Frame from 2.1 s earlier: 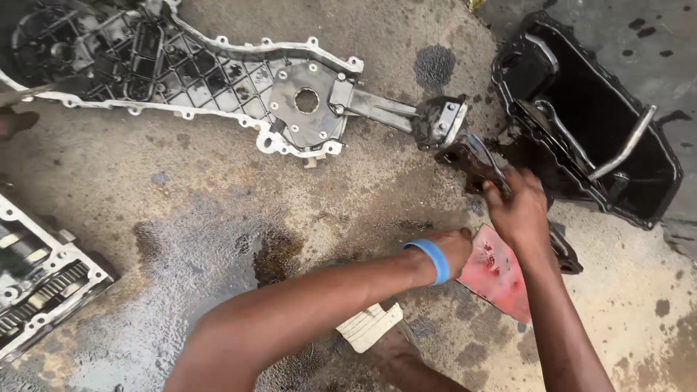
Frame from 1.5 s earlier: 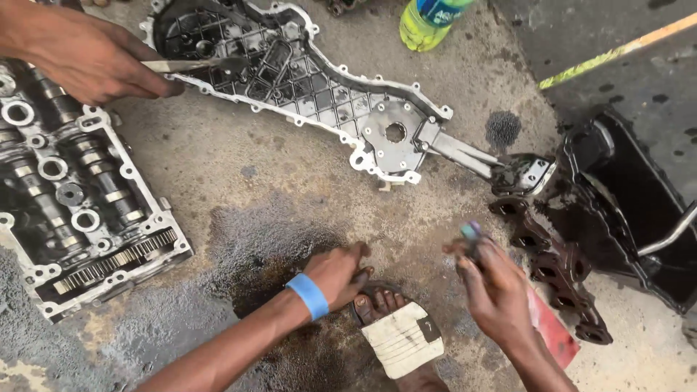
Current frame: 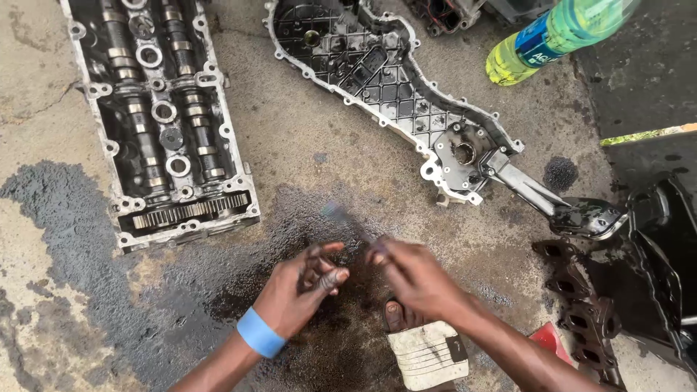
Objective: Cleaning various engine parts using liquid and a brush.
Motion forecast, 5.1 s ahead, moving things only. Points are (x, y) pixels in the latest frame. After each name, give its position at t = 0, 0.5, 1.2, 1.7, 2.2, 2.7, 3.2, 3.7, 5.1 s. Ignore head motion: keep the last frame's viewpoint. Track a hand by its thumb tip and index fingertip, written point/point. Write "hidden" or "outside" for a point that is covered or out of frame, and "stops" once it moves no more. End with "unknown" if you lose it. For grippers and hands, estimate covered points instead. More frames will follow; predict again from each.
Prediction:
toothbrush with blue bristles: (357, 229) outside (657, 191) (621, 238) (615, 250) (612, 254) (572, 245) (535, 233) (551, 228)
silver ribbed timing cover: (408, 109) (397, 112) (402, 106) (391, 125) (388, 129) (392, 128) (386, 113) (373, 97) (358, 137)
black intake manifold with orange gaskets: (463, 13) (463, 13) (463, 13) (463, 13) (463, 13) (463, 13) (463, 13) (463, 13) outside
left hand: (340, 273)/(343, 246) (433, 159)/(407, 159) (428, 165)/(408, 156) (402, 187)/(378, 172) (399, 188)/(378, 177) (399, 189)/(380, 180) (385, 172)/(368, 163) (370, 148)/(346, 136) outside
right hand: (385, 265)/(374, 263) (686, 180)/(649, 156) (611, 205)/(593, 198) (573, 257)/(552, 251) (567, 267)/(546, 256) (565, 270)/(544, 257) (531, 270)/(514, 257) (506, 256)/(488, 237) (525, 243)/(514, 225)

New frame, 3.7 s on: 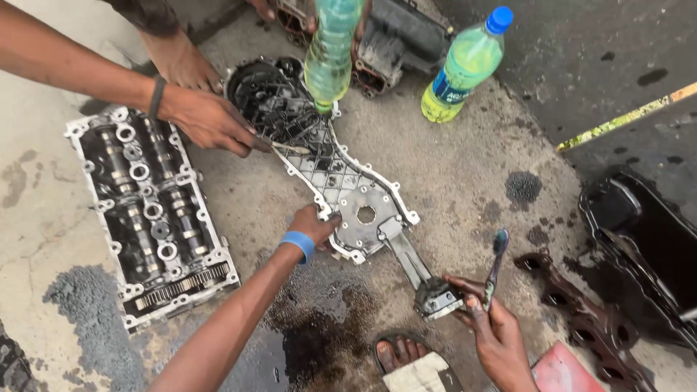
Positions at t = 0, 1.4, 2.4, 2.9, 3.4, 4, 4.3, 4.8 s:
toothbrush with blue bristles: (494, 270) (523, 261) (551, 276) (618, 332) outside (393, 389) outside outside
silver ribbed timing cover: (335, 174) (257, 337) stops
black intake manifold with orange gaskets: (387, 46) (361, 17) outside outside hidden outside outside outside
left hand: (338, 218)/(318, 211) (412, 51)/(450, 10) outside unknown
right hand: (472, 297)/(455, 281) (500, 280)/(487, 264) (523, 293)/(509, 272) (579, 349)/(558, 322) outside/(675, 372) outside outside outside

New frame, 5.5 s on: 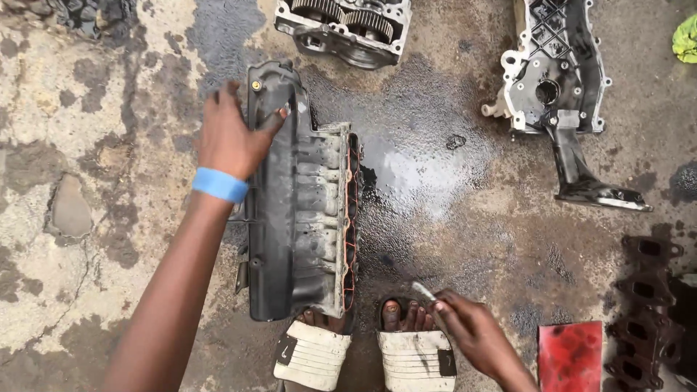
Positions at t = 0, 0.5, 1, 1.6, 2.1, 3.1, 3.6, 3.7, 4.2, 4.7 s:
toothbrush with blue bristles: (423, 292) (422, 240) (433, 228) (405, 225) (468, 222) (450, 216) (423, 286) (423, 284) (485, 206) (457, 248)
black intake manifold with orange gaskets: (300, 207) (305, 204) (286, 212) (283, 230) (313, 255) (315, 240) (342, 197) (353, 198) (358, 209) (367, 219)
left hand: (286, 121)/(230, 86) (312, 181)/(243, 134) (275, 181)/(241, 142) (257, 197)/(258, 149) (284, 220)/(287, 184) (261, 185)/(277, 157) (285, 178)/(247, 175) (288, 180)/(258, 180) (334, 182)/(259, 150) (374, 166)/(299, 135)
right hand: (442, 307)/(435, 310) (444, 261)/(439, 259) (449, 264)/(441, 260) (415, 265)/(403, 258) (449, 262)/(437, 260) (435, 261)/(426, 256) (425, 264)/(407, 260) (430, 266)/(419, 256) (469, 236)/(465, 234) (467, 280)/(463, 277)

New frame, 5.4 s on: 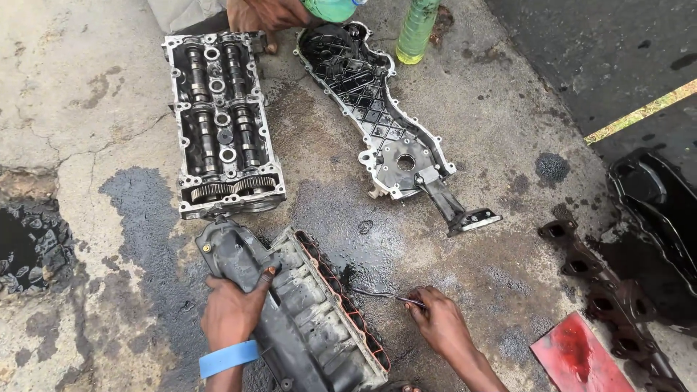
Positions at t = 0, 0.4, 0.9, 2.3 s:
black intake manifold with orange gaskets: (289, 316) (289, 311) (293, 302) (293, 294)
left hand: (273, 278)/(210, 284) (273, 273)/(211, 282) (273, 270)/(213, 283) (272, 262)/(210, 271)
right hand: (415, 308)/(417, 296) (412, 305)/(411, 299) (408, 309)/(412, 290) outside

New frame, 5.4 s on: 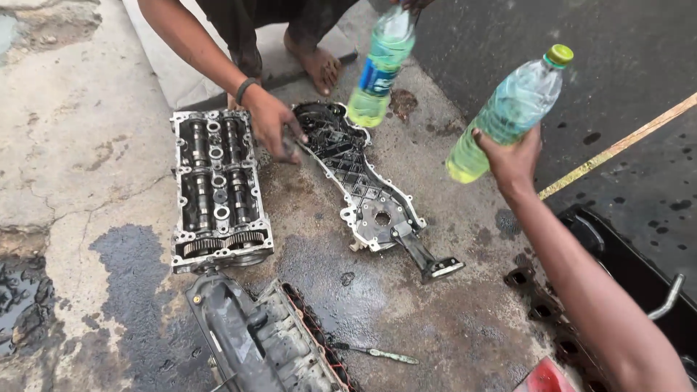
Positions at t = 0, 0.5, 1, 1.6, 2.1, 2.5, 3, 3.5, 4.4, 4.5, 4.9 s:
toothbrush with blue bristles: (374, 352) (374, 352) (374, 352) (374, 352) (374, 352) (346, 358) (461, 275) (450, 259) (334, 320) (328, 336) (321, 339)
silver ribbed timing cover: (359, 180) (359, 180) (359, 180) (359, 180) (334, 188) (338, 175) (338, 175) (332, 205) (311, 332) (308, 339) (308, 344)
black intake manifold with orange gaskets: (267, 343) (267, 343) (185, 301) (98, 256) (137, 236) (186, 212) (186, 212) (186, 212) hidden hidden hidden
plastic bottle with green cap: (506, 114) (495, 141) (486, 131) (451, 175) stops
right hand: (472, 136)/(508, 110) (468, 148)/(497, 132) (474, 148)/(506, 122) (414, 171)/(428, 173) (425, 256)/(421, 260) (353, 355)/(356, 343) (454, 275)/(449, 270) (441, 273)/(437, 263) (356, 323)/(329, 322) (351, 322)/(326, 321) (350, 336)/(328, 330)

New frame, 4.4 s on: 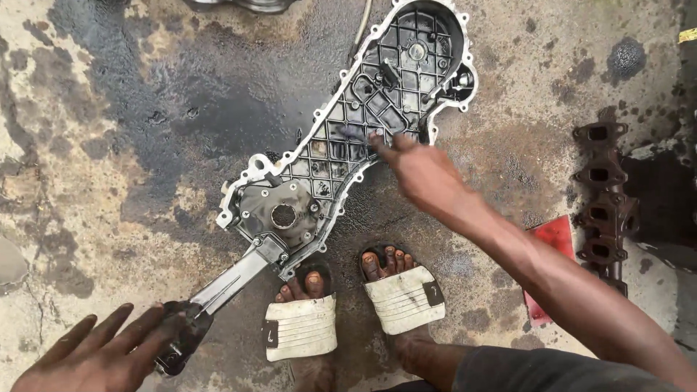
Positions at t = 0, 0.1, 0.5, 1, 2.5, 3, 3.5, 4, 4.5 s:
toothbrush with blue bristles: (368, 138) (355, 155) (344, 155) (357, 135) (404, 91) (470, 9) (462, 10) (464, 132) (432, 107)
silver ribbed timing cover: (343, 147) (338, 155) (335, 160) (340, 148) (345, 144) (336, 150) (340, 165) (286, 196) (286, 180)
left hand: (182, 385)/(183, 321) (200, 362)/(197, 299) (331, 253)/(280, 177) (295, 246)/(252, 169) (293, 215)/(250, 162) (356, 291)/(355, 269) (300, 271)/(310, 264) (206, 283)/(219, 277) (207, 271)/(224, 265)
right hand: (409, 158)/(370, 142) (402, 155)/(366, 140) (394, 171)/(365, 151) (398, 161)/(364, 141) (433, 104)/(424, 95) (467, 22)/(468, 19) (466, 23)/(463, 11) (472, 144)/(468, 131) (452, 144)/(443, 117)

